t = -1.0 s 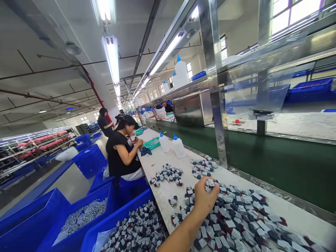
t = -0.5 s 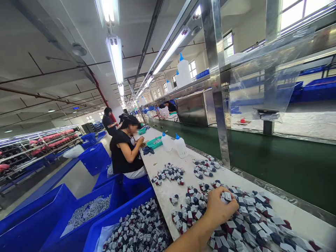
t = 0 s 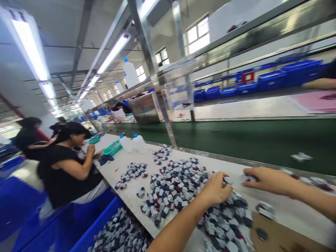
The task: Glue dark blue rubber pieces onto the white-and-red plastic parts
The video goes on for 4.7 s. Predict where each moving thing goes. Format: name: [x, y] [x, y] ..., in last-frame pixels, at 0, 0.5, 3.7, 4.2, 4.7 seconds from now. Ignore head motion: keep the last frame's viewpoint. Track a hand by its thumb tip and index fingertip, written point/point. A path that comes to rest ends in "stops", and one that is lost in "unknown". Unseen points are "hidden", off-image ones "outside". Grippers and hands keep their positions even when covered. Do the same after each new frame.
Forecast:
white plastic part: [227, 181] [240, 167] outside outside outside
left hand: [230, 186]/[230, 179] [245, 169]/[245, 166] outside/[238, 251] outside/[240, 246] outside
right hand: [244, 180]/[248, 182] [257, 173]/[259, 168] unknown

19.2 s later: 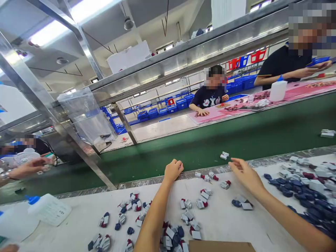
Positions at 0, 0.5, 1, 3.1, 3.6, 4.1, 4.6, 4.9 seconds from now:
left hand: [183, 167]/[181, 164] [178, 177]/[176, 174] [192, 192]/[189, 188] unknown
right hand: [227, 162]/[228, 160] [210, 155]/[211, 153] [203, 174]/[201, 171] unknown

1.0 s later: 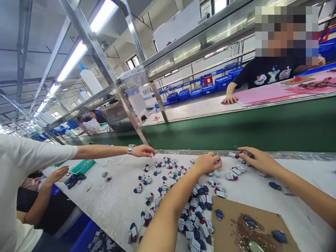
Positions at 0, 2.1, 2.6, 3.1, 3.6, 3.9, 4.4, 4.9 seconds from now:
handful of white, red and blue parts: hidden hidden hidden hidden [184, 215] [160, 200] [108, 242] hidden

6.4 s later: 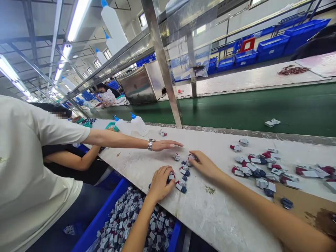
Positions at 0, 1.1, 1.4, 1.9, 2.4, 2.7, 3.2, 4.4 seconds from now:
pile of white-and-red plastic parts: [260, 167] [260, 167] [308, 169] [258, 156] [243, 154] [247, 157] [248, 152] [255, 157]
left hand: [174, 182]/[175, 173] [186, 220]/[187, 206] [299, 200]/[312, 181] [257, 170]/[259, 162] [258, 176]/[256, 166] [276, 187]/[267, 169] [248, 169]/[252, 159] [115, 207]/[127, 191]
right hand: [187, 161]/[187, 155] [266, 185]/[257, 166] outside [270, 165]/[267, 148] [251, 167]/[246, 147] [256, 169]/[249, 148] [256, 160]/[249, 142] [244, 183]/[247, 183]

